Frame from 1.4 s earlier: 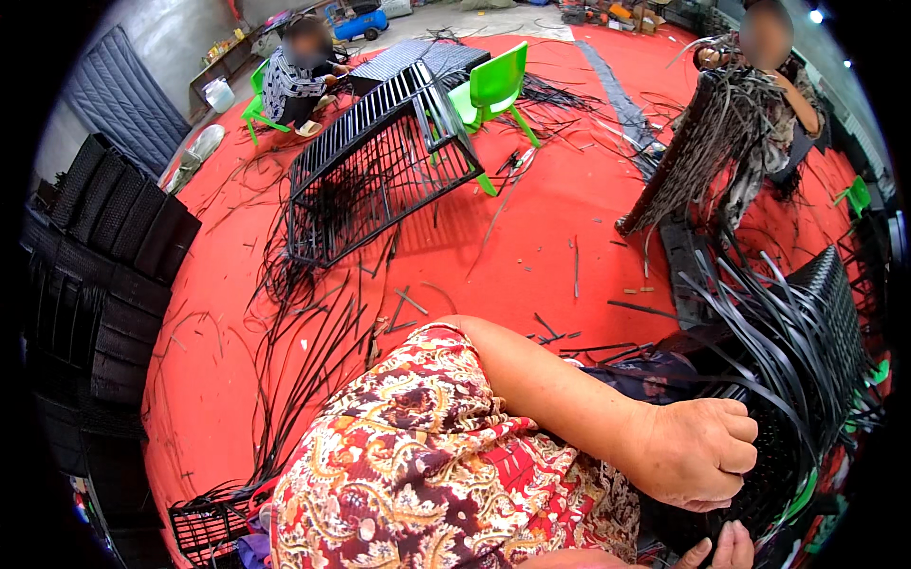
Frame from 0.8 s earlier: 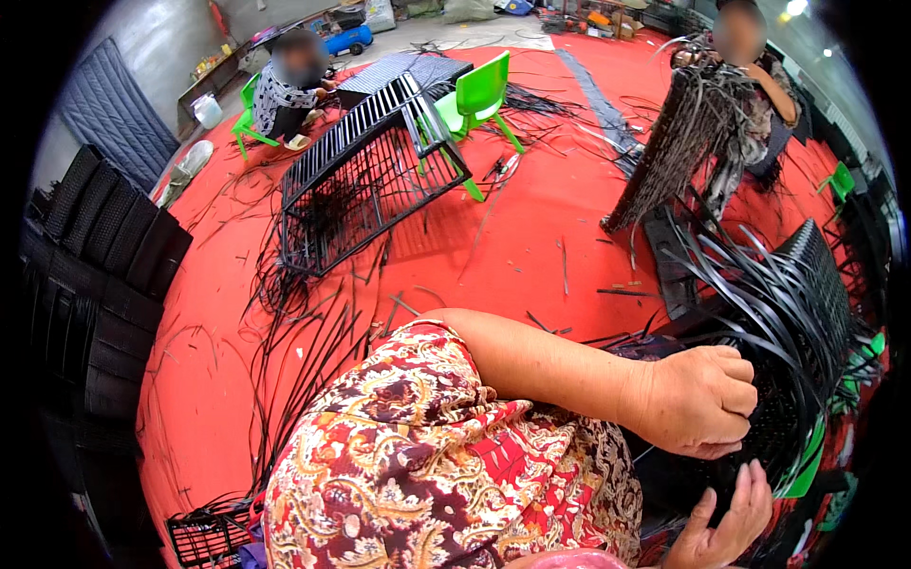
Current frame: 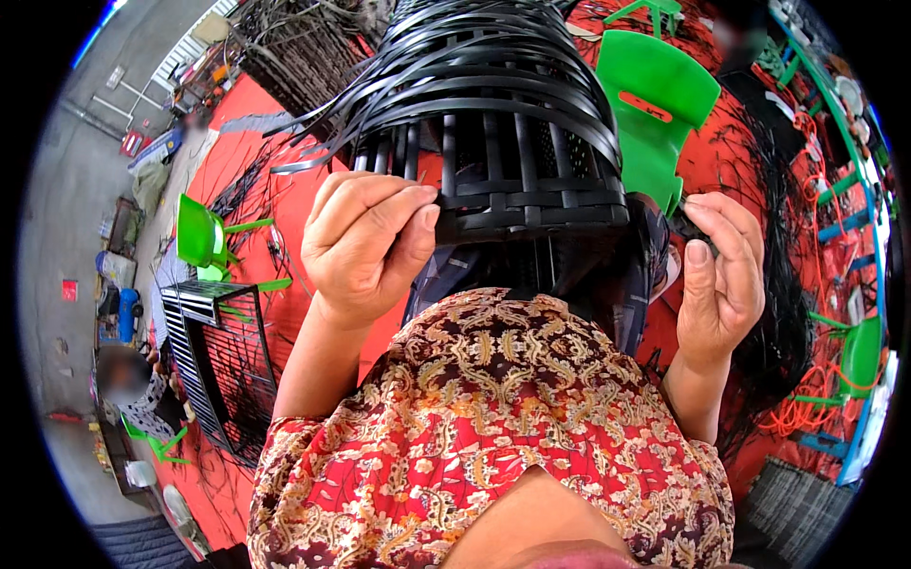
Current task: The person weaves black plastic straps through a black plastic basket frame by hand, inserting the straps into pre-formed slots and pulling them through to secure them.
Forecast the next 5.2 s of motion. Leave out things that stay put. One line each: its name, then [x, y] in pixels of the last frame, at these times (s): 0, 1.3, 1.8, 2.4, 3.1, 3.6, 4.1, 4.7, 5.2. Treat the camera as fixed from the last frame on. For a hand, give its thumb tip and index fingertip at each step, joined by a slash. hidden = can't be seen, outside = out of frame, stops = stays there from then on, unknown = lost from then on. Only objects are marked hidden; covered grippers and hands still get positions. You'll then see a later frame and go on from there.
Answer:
black woven basket frame: [484, 121] [504, 98] [548, 103] [519, 102] [512, 115] [512, 119] [540, 109] [497, 116] [511, 130]
black plastic strap: hidden [531, 117] [649, 152] [750, 202] [614, 163] [600, 146] [626, 145] [521, 123] [552, 150]
left hand: [432, 205]/[428, 192] [472, 226]/[470, 180] [489, 172]/[509, 152] [543, 155]/[543, 139] [565, 167]/[567, 154] [581, 165]/[577, 162] [565, 153]/[563, 155] [482, 142]/[486, 134] [529, 162]/[538, 145]
right hand: [680, 239]/[687, 209] [617, 169]/[632, 147] unknown

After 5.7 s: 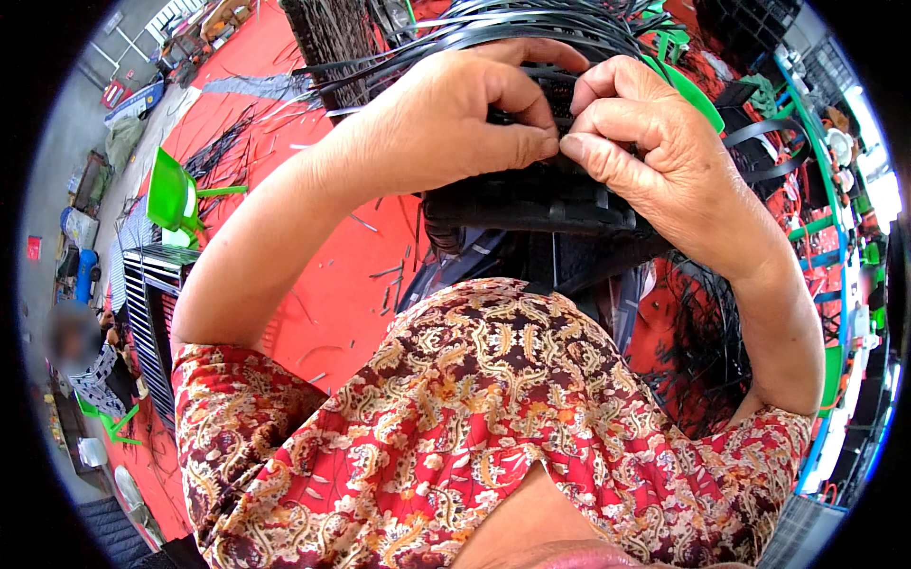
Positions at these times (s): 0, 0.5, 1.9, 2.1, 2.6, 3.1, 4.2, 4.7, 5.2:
black woven basket frame: [541, 121] [540, 122] [567, 138] [572, 144] [562, 146] [568, 144] [555, 145] [550, 140] [571, 122]
black plastic strap: [559, 145] [530, 137] [528, 164] [537, 167] [530, 169] [532, 166] [584, 147] [581, 142] [528, 158]
left hand: [548, 145]/[538, 141] [499, 150]/[504, 138] [486, 154]/[506, 141] [504, 146]/[517, 146] [499, 148]/[516, 133] [492, 155]/[505, 149] [557, 153]/[576, 156] [548, 151]/[567, 147] [480, 164]/[519, 144]
right hand: [580, 145]/[601, 143] [552, 146]/[583, 148] [533, 151]/[573, 167] [543, 153]/[581, 169] [538, 156]/[568, 171] [540, 153]/[571, 167] [580, 137]/[611, 159] [573, 131]/[605, 149] [543, 154]/[527, 144]

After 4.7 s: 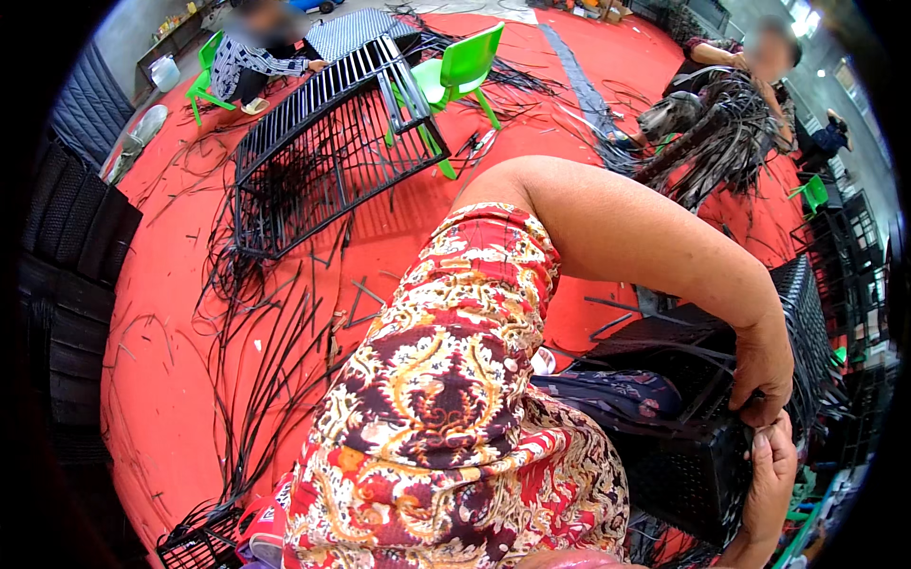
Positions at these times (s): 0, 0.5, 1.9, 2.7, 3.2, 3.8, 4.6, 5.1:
black woven basket frame: [719, 398] [741, 408] [729, 418] [730, 436] [732, 431] [732, 431] [768, 400] [777, 457]
black plastic strap: [749, 434] [739, 421] [731, 378] [740, 420] [718, 423] [642, 402] [723, 412] [774, 375]
black plastic strap: hidden hidden hidden hidden hidden hidden [767, 420] [791, 520]
left hand: [730, 414]/[735, 423] [725, 395]/[744, 410] [718, 356]/[715, 365] [725, 423]/[742, 420] [701, 411]/[694, 409] [602, 380]/[600, 373] [684, 420]/[722, 376] [770, 384]/[782, 377]
right hand: [760, 431]/[754, 452] [749, 430]/[746, 414] [740, 396]/[738, 417] [757, 416]/[772, 430] [789, 415]/[788, 420] [776, 536]/[783, 526] [711, 482]/[746, 466] [821, 497]/[825, 482]

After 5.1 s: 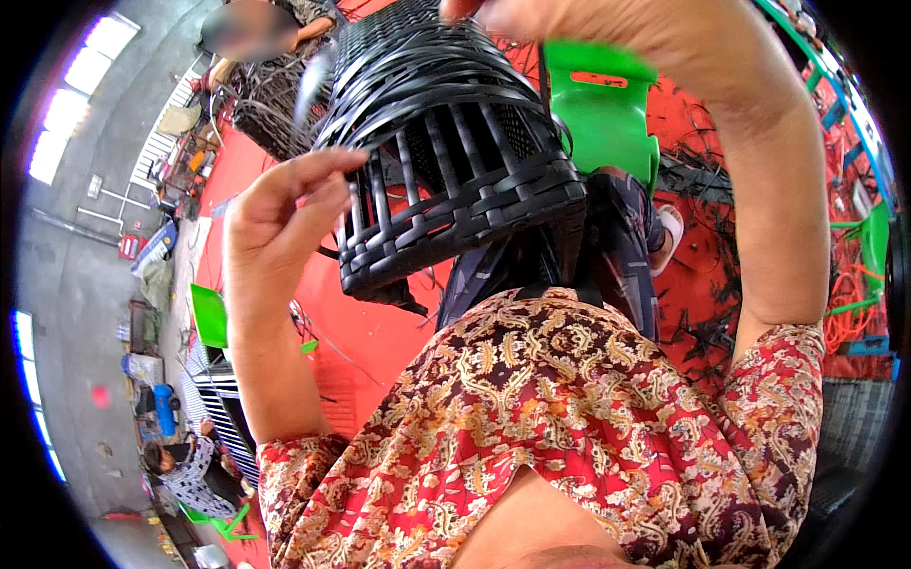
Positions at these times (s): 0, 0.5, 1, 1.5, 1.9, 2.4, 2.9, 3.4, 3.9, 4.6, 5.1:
black woven basket frame: [448, 142] [448, 142] [448, 142] [448, 142] [448, 142] [410, 152] [425, 148] [417, 151] [424, 160] [425, 162] [436, 165]
black plastic strap: [342, 171] [283, 119] [94, 198] [156, 287] hidden hidden hidden hidden hidden hidden hidden
black plastic strap: [542, 71] [647, 60] outside [548, 56] [598, 117] [624, 156] [526, 120] [575, 120] [556, 163] [524, 142] [504, 144]
left hand: [337, 188]/[342, 157] [192, 214]/[212, 227] [84, 207]/[100, 223] [167, 225]/[169, 235] [191, 169]/[193, 158] [411, 156]/[426, 138] [518, 150]/[488, 144] [480, 179]/[495, 156] [472, 153]/[487, 129] [492, 142]/[493, 139] [460, 170]/[459, 154]
right hand: [468, 20]/[458, 15] [760, 0]/outside outside [591, 7]/[560, 6] unknown

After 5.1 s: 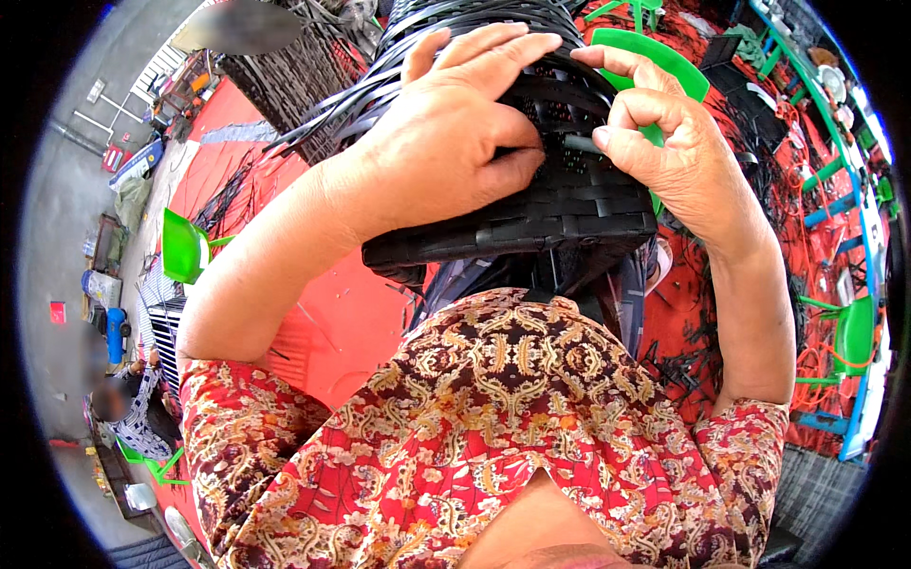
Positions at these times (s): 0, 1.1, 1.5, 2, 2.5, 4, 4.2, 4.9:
black woven basket frame: [505, 142] [494, 149] [473, 165] [477, 178] [489, 175] [459, 215] [464, 215] [453, 229]
black plastic strap: [579, 144] [517, 155] [495, 156] [477, 166] [471, 166] [487, 186] [489, 185] [466, 186]
left hand: [523, 155]/[525, 138] [484, 163]/[484, 150] [478, 150]/[480, 150] [437, 181]/[439, 162] [442, 170]/[444, 157] [476, 208]/[473, 185] [479, 207]/[478, 187] [453, 194]/[465, 190]
right hand: [599, 136]/[627, 151] [544, 145]/[571, 147] [510, 147]/[519, 128] [502, 159]/[525, 156] [488, 171]/[499, 155] [490, 173]/[517, 173] [496, 167]/[516, 168] [476, 172]/[495, 174]

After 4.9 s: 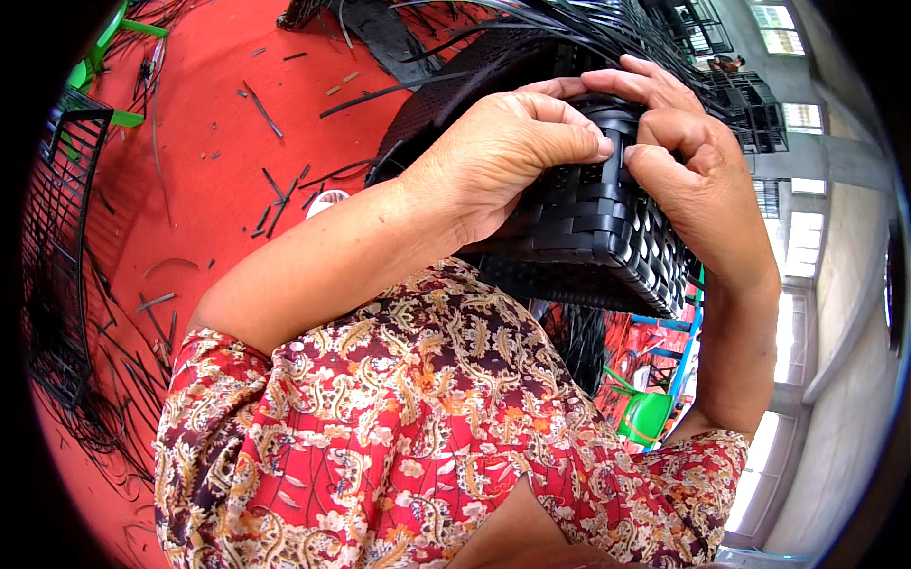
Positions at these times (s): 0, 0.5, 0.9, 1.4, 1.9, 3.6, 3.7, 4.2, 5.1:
black woven basket frame: [584, 178] [550, 188] [549, 194] [552, 192] [555, 191] [564, 187] [584, 184] [586, 209] [654, 194]
black plastic strap: [618, 152] [603, 145] [565, 171] [590, 158] [573, 159] [568, 203] [549, 195] [560, 217] [623, 209]
left hand: [606, 147]/[607, 152] [587, 165]/[585, 161] [525, 175]/[531, 161] [583, 158]/[570, 163] [561, 156]/[549, 165] [554, 207]/[544, 212] [537, 200]/[533, 204] [552, 214]/[552, 212] [563, 266]/[603, 173]
right hand: [640, 153]/[660, 173] [624, 135]/[652, 147] [596, 167]/[631, 177] [605, 158]/[627, 168] [594, 159]/[616, 167] [584, 184]/[597, 186] [571, 172]/[590, 176] [592, 186]/[607, 191] [614, 299]/[661, 249]

